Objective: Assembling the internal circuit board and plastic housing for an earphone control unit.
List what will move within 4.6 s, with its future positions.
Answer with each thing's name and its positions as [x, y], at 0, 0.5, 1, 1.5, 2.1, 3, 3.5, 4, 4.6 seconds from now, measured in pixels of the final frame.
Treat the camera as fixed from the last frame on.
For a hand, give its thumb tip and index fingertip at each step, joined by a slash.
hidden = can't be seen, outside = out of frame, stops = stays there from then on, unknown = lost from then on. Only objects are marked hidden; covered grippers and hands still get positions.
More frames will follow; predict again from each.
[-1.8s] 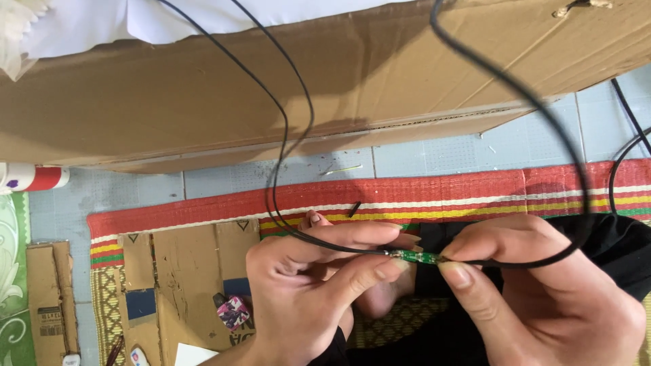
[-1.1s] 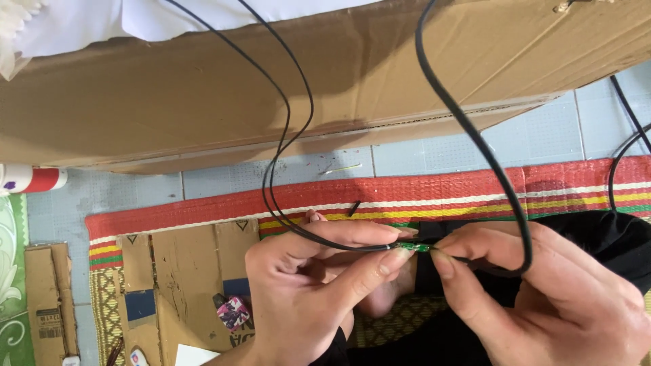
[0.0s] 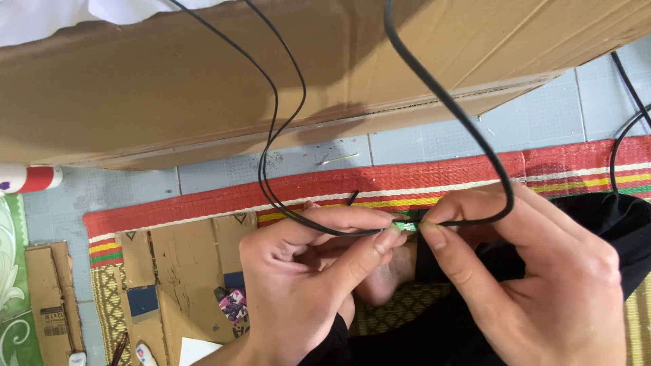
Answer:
black wired earphones with green circuit board: [406, 226] [408, 227] [407, 238] [411, 247] [420, 248] [447, 293] [423, 264] [416, 238] [412, 229]
small black plastic housing: [406, 221] [408, 222] [407, 233] [412, 241] [415, 242] [453, 292] [431, 254] [422, 233] [416, 225]
left hand: [386, 247]/[383, 222] [388, 248]/[386, 225] [388, 261]/[387, 232] [392, 269]/[396, 242] [388, 266]/[377, 233] [409, 261]/[407, 257] [419, 294]/[414, 257] [408, 244]/[414, 247] [394, 236]/[403, 249]
right hand: [436, 240]/[439, 227] [437, 234]/[444, 213] [435, 250]/[448, 227] [438, 255]/[447, 241] [454, 274]/[455, 209] [451, 317]/[464, 287] [451, 269]/[453, 258] [434, 255]/[432, 231] [450, 239]/[448, 223]

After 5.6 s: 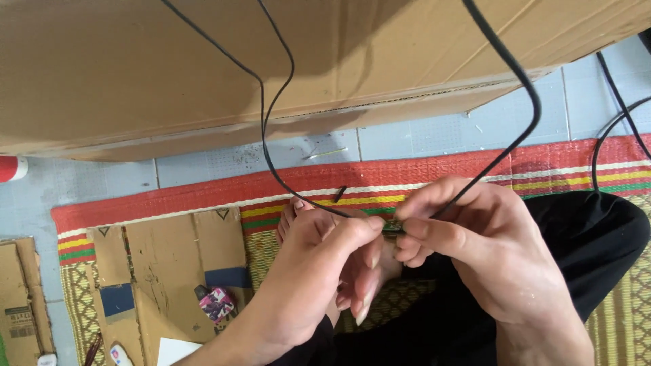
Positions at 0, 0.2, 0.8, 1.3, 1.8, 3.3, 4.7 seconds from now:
black wired earphones with green circuit board: [391, 226] [382, 222] [385, 220] [397, 237] [405, 263] [382, 214] [355, 207]
small black plastic housing: [392, 231] [384, 224] [386, 223] [395, 233] [392, 260] [357, 203] [357, 203]
left hand: [373, 225]/[371, 271] [362, 217]/[359, 256] [371, 218]/[371, 265] [377, 248]/[381, 270] [386, 273]/[384, 275] [366, 216]/[361, 201] [376, 220]/[374, 200]
right hand: [418, 226]/[407, 214] [413, 230]/[402, 210] [408, 233]/[416, 216] [418, 262]/[427, 222] [417, 282]/[417, 259] [415, 230]/[420, 212] [408, 206]/[415, 227]

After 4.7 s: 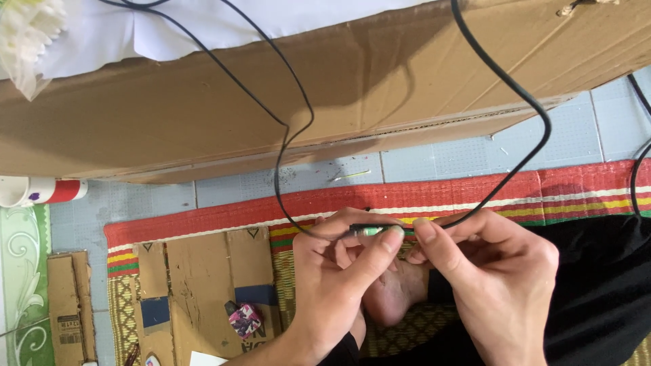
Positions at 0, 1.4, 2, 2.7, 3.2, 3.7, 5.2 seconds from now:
black wired earphones with green circuit board: [374, 231] [381, 233] [386, 234] [383, 240] [388, 240] [389, 228] [388, 230]
small black plastic housing: [376, 227] [383, 229] [387, 230] [384, 236] [388, 236] [390, 226] [382, 223]
left hand: [394, 244]/[393, 225] [351, 235]/[394, 223] [350, 225]/[400, 257] [341, 231]/[374, 247] [346, 233]/[410, 221] [377, 227]/[410, 226] [384, 231]/[413, 224]
right hand: [425, 231]/[433, 251] [427, 235]/[438, 250] [434, 237]/[444, 250] [429, 240]/[436, 257] [428, 233]/[437, 248] [421, 235]/[433, 247] [407, 247]/[415, 234]

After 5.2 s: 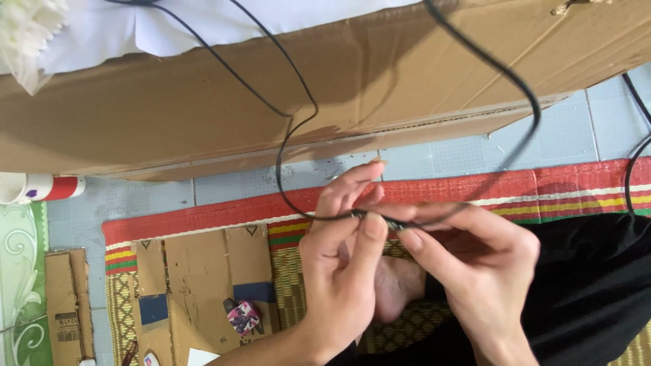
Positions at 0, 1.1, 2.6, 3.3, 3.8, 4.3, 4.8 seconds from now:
black wired earphones with green circuit board: [391, 224] [382, 235] [336, 217] [382, 194] [371, 204] [376, 216] [387, 203]
small black plastic housing: [384, 218] [385, 230] [333, 213] [383, 187] [376, 198] [381, 208] [390, 191]
left hand: [387, 224]/[416, 218] [413, 252]/[391, 221] [354, 236]/[350, 226] [403, 229]/[385, 227] [345, 216]/[344, 189] [324, 221]/[358, 199] [346, 222]/[357, 188]
right hand: [410, 242]/[417, 229] [424, 256]/[453, 245] [399, 256]/[407, 232] [437, 213]/[435, 195] [457, 236]/[603, 173] [432, 217]/[443, 220] [447, 219]/[463, 215]

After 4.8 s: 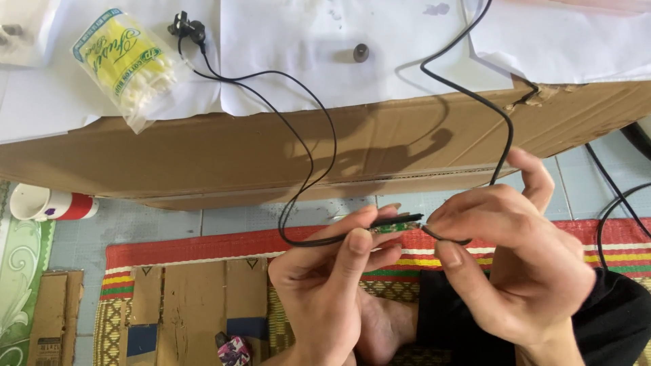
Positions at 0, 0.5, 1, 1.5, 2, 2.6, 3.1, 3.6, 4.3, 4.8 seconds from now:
black wired earphones with green circuit board: [393, 228] [404, 235] [403, 216] [395, 207] [384, 218] [381, 227] [382, 227] [386, 233] [391, 250] [389, 242]
small black plastic housing: [396, 219] [401, 230] [411, 221] [402, 215] [378, 216] [374, 222] [374, 224] [377, 229] [383, 247] [377, 242]
left hand: [364, 239]/[371, 216] [403, 260]/[386, 219] [388, 234]/[375, 206] [400, 242]/[373, 190] [370, 232]/[348, 210] [366, 240]/[342, 207] [367, 236]/[343, 210] [377, 243]/[336, 197] [379, 266]/[338, 226] [381, 254]/[346, 214]
right hand: [435, 242]/[446, 237] [418, 237]/[422, 239] [441, 223]/[446, 219] [418, 228]/[425, 220] [395, 252]/[406, 227] [407, 241]/[413, 242] [414, 237]/[417, 234] [404, 252]/[415, 251] [406, 264]/[433, 254] [402, 256]/[400, 253]

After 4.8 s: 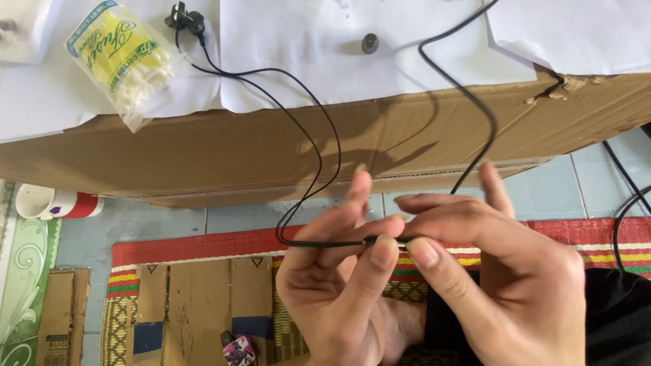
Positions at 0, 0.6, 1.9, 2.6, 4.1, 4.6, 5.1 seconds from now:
black wired earphones with green circuit board: [397, 242] [383, 253] [367, 273] [374, 270] [390, 288] [391, 291] [423, 290]
small black plastic housing: [384, 241] [380, 252] [367, 271] [373, 267] [372, 289] [371, 295] [378, 294]
left hand: [389, 254]/[352, 212] [381, 270]/[373, 248] [355, 281]/[356, 259] [356, 285]/[357, 268] [383, 310]/[378, 281] [389, 299]/[381, 280] [394, 300]/[386, 280]
right hand: [410, 256]/[408, 253] [406, 273]/[404, 263] [388, 289]/[386, 268] [392, 279]/[397, 265] [408, 296]/[412, 273] [406, 300]/[411, 285] [447, 300]/[457, 279]

